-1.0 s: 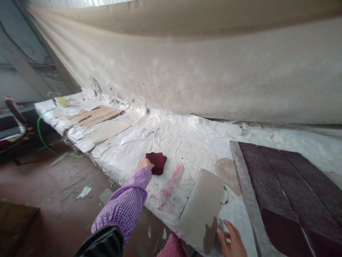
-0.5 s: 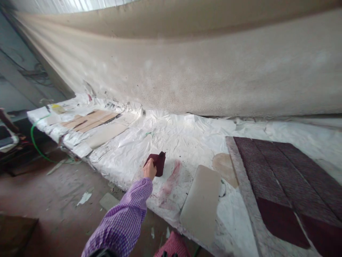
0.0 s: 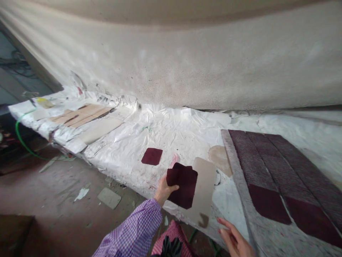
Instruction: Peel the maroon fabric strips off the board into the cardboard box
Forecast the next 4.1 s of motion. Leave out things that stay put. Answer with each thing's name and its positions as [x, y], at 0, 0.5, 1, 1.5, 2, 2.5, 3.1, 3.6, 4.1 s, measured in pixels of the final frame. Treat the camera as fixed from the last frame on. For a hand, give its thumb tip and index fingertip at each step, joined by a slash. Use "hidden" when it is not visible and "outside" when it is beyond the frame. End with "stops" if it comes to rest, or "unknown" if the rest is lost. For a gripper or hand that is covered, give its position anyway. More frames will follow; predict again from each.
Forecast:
bunch of maroon fabric pieces: [182, 185] [168, 171] [175, 180] [170, 183] [168, 179] [170, 183] [171, 183] [169, 183] [168, 183]
left hand: [178, 186]/[177, 175] [167, 173]/[165, 166] [174, 184]/[174, 174] [162, 175]/[163, 170] [160, 170]/[161, 174] [166, 177]/[163, 171] [165, 178]/[164, 176] [165, 178]/[163, 173] [166, 177]/[164, 170]
right hand: [222, 231]/[218, 222] [205, 209]/[202, 202] [183, 178]/[187, 168] [177, 181]/[181, 168] [196, 187]/[195, 180] [177, 180]/[176, 171] [173, 179]/[175, 174] [172, 177]/[171, 171] [174, 178]/[172, 172]

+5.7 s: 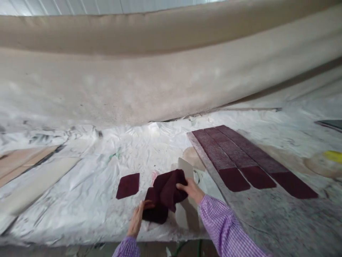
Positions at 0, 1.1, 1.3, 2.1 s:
bunch of maroon fabric pieces: [170, 188] [205, 124] [190, 157] [204, 199]
grey rounded card template: [188, 196] [178, 186] [184, 185] hidden
left hand: [142, 203]/[148, 204] [168, 201]/[170, 198] [179, 199]/[169, 191] [198, 198]/[191, 181]
right hand: [174, 184]/[172, 183] [197, 137]/[196, 132] [195, 153]/[194, 152] [228, 195]/[214, 181]

